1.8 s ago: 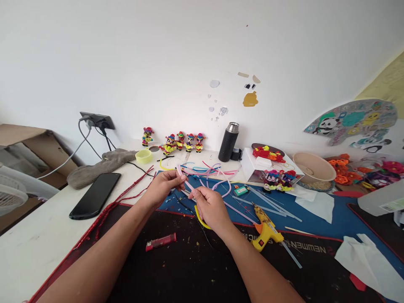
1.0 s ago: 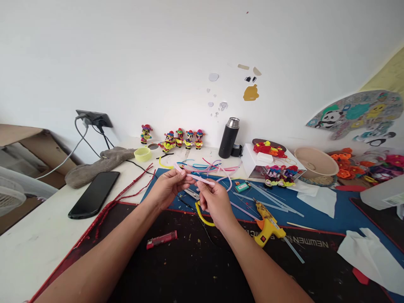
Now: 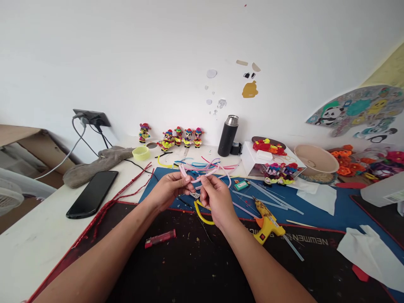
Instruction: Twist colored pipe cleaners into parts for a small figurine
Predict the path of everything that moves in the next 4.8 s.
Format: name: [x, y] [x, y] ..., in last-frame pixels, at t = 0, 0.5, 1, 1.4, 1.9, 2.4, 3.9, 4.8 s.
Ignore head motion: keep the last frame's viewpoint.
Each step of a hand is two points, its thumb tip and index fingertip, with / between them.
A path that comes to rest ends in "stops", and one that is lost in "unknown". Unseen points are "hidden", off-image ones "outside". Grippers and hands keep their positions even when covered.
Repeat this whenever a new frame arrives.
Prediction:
pink pipe cleaner: [191, 178] [189, 182] [187, 185] [186, 188] [185, 180] stops
left hand: [193, 178]/[192, 181] [187, 174]/[188, 178] [191, 181]/[187, 188] [189, 182]/[193, 182] [189, 173]/[185, 177] [195, 176]/[188, 180] [193, 178]/[187, 183] [187, 172]/[183, 178]
right hand: [201, 175]/[200, 182] [192, 181]/[193, 190] [186, 188]/[188, 198] [186, 191]/[186, 201] [188, 183]/[188, 193] [187, 191]/[190, 197] [187, 187]/[187, 197] [188, 184]/[192, 200]

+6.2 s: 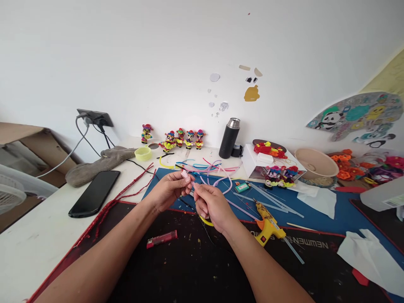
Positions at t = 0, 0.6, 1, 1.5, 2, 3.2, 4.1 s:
pink pipe cleaner: [189, 180] [189, 178] [189, 178] [193, 182] [192, 187] [193, 196] [196, 183]
left hand: [192, 179]/[193, 179] [192, 176]/[192, 177] [190, 176]/[189, 177] [196, 185]/[192, 189] [199, 196]/[194, 198] [196, 196]/[193, 202] [200, 186]/[191, 195]
right hand: [194, 182]/[196, 199] [194, 183]/[194, 191] [194, 184]/[196, 189] [198, 180]/[200, 187] [195, 182]/[198, 189] [192, 187]/[195, 189] [203, 177]/[201, 180]

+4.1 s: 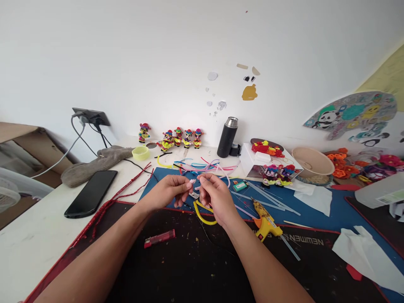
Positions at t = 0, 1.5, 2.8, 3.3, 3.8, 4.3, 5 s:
right hand: [200, 176]/[199, 179] [195, 179]/[199, 187] [194, 182]/[195, 193] [197, 179]/[198, 194] [195, 181]/[197, 196] [196, 179]/[201, 195] [196, 178]/[200, 195]

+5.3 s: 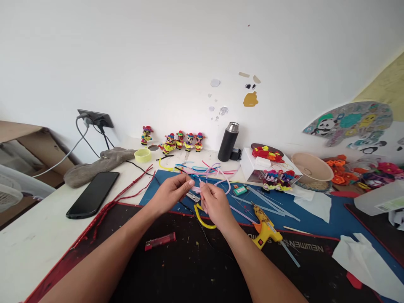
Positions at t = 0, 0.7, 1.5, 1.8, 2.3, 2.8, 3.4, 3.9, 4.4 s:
left hand: [197, 181]/[188, 192] [200, 187]/[188, 199] [196, 182]/[186, 194] [198, 184]/[187, 196] [199, 184]/[186, 196] [197, 189]/[190, 197] [198, 185]/[185, 197] [199, 189]/[195, 198] [197, 186]/[193, 193]
right hand: [200, 180]/[204, 198] [198, 181]/[201, 200] [201, 180]/[204, 199] [200, 181]/[202, 200] [200, 182]/[203, 200] [198, 181]/[203, 199] [199, 182]/[201, 200] [200, 183]/[202, 199] [216, 172]/[215, 188]

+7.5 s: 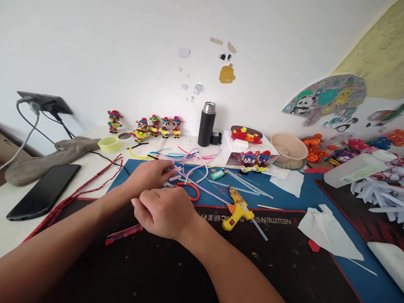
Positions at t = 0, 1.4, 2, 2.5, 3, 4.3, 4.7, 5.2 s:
long looped pale pink pipe cleaner: [198, 170] [198, 170] [198, 170] [198, 170] [198, 170] [193, 164] stops
right hand: [134, 201]/[147, 209] [116, 221]/[134, 223] [115, 224]/[133, 224] [114, 225]/[133, 226] [120, 221]/[137, 223] stops

